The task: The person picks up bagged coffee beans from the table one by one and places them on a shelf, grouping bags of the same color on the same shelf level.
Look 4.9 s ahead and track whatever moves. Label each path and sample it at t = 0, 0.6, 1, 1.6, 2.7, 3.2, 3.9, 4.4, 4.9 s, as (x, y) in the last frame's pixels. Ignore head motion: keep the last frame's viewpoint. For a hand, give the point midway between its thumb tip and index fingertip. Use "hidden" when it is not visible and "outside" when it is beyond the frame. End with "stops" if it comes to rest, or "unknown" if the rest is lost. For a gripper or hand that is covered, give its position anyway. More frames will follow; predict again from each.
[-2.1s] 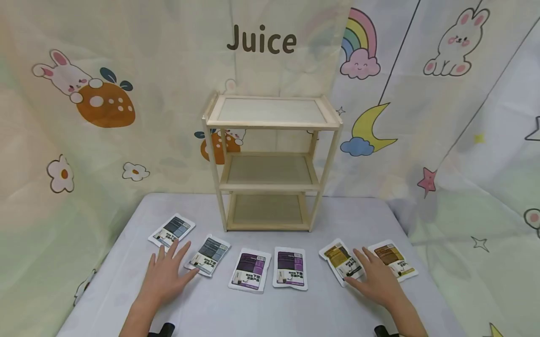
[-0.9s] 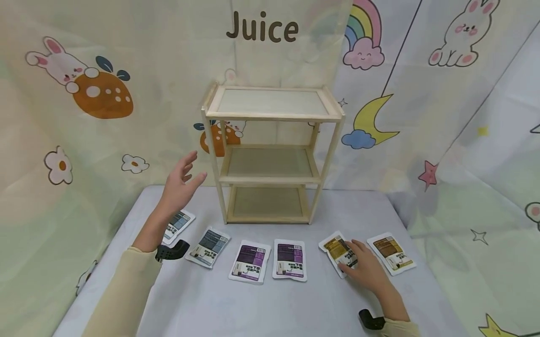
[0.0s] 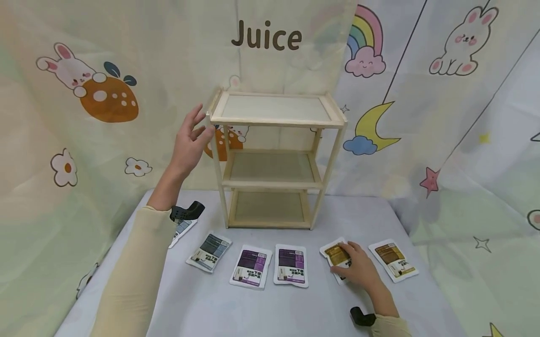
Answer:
white coffee bag with mustard-yellow label: (339, 259) (338, 262) (337, 261) (361, 219) (332, 119) (276, 92) (245, 101) (245, 106) (245, 107)
left hand: (209, 115) (220, 105) (218, 106) stops
right hand: (338, 257) (336, 257) (335, 254) (358, 209) (330, 104) (275, 82) (244, 91) (241, 100) (243, 102)

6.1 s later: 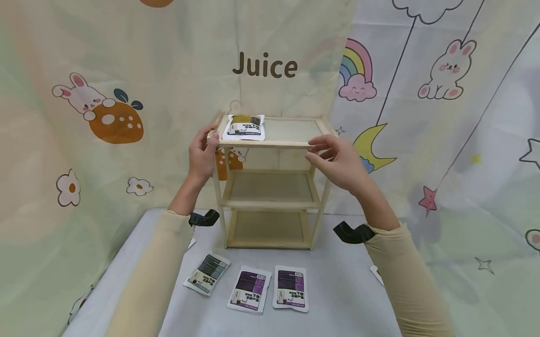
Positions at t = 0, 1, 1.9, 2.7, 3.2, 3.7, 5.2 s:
white coffee bag with amber label: (381, 278) (381, 278) (394, 281) (386, 284) (381, 272) (381, 219) (309, 119)
right hand: (309, 151) (371, 230) (392, 272) (386, 277) (384, 266) (385, 210) (308, 108)

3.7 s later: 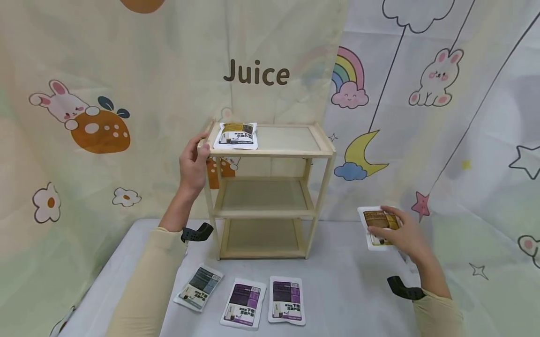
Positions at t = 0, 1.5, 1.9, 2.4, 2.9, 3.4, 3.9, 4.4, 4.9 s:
white coffee bag with amber label: (379, 227) (303, 127) (292, 131) (291, 134) stops
right hand: (380, 217) (301, 114) (288, 120) (287, 125) (286, 128) (290, 127) (298, 123) (308, 142) (321, 164)

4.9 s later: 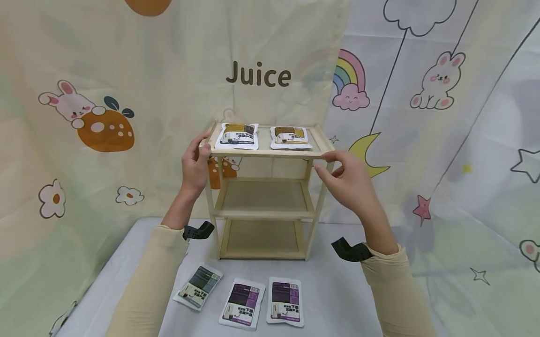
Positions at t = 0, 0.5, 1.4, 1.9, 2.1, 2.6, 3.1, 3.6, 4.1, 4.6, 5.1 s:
white coffee bag with purple label: (285, 301) (285, 301) (285, 301) (285, 301) (285, 301) (286, 300) (285, 300) (282, 295) (281, 278) (280, 262) (274, 252)
right hand: (320, 164) (319, 191) (306, 240) (296, 271) (291, 280) (286, 293) (284, 296) (279, 291) (279, 274) (276, 260) (270, 249)

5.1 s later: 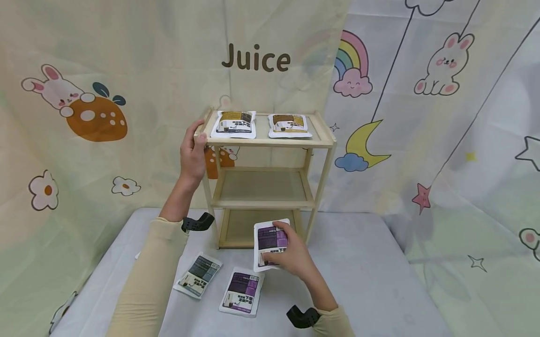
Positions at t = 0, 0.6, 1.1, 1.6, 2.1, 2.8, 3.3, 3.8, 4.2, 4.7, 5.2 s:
white coffee bag with purple label: (273, 245) (262, 224) (260, 203) (256, 187) (251, 179) (243, 180) stops
right hand: (269, 240) (259, 219) (258, 198) (253, 180) (249, 172) (240, 174) (240, 178) (244, 175) (251, 176) (254, 187) (255, 242)

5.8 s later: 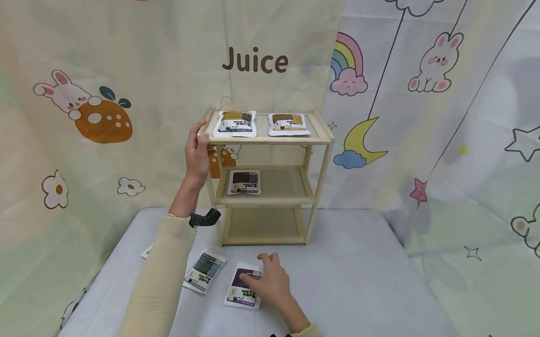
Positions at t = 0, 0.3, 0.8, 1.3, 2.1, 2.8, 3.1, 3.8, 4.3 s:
white coffee bag with purple label: (245, 286) (245, 286) (245, 287) (250, 285) (261, 262) (279, 223) (282, 205) (281, 179) (283, 176)
right hand: (250, 269) (248, 276) (247, 279) (246, 280) (258, 256) (277, 215) (279, 198) (280, 170) (282, 169)

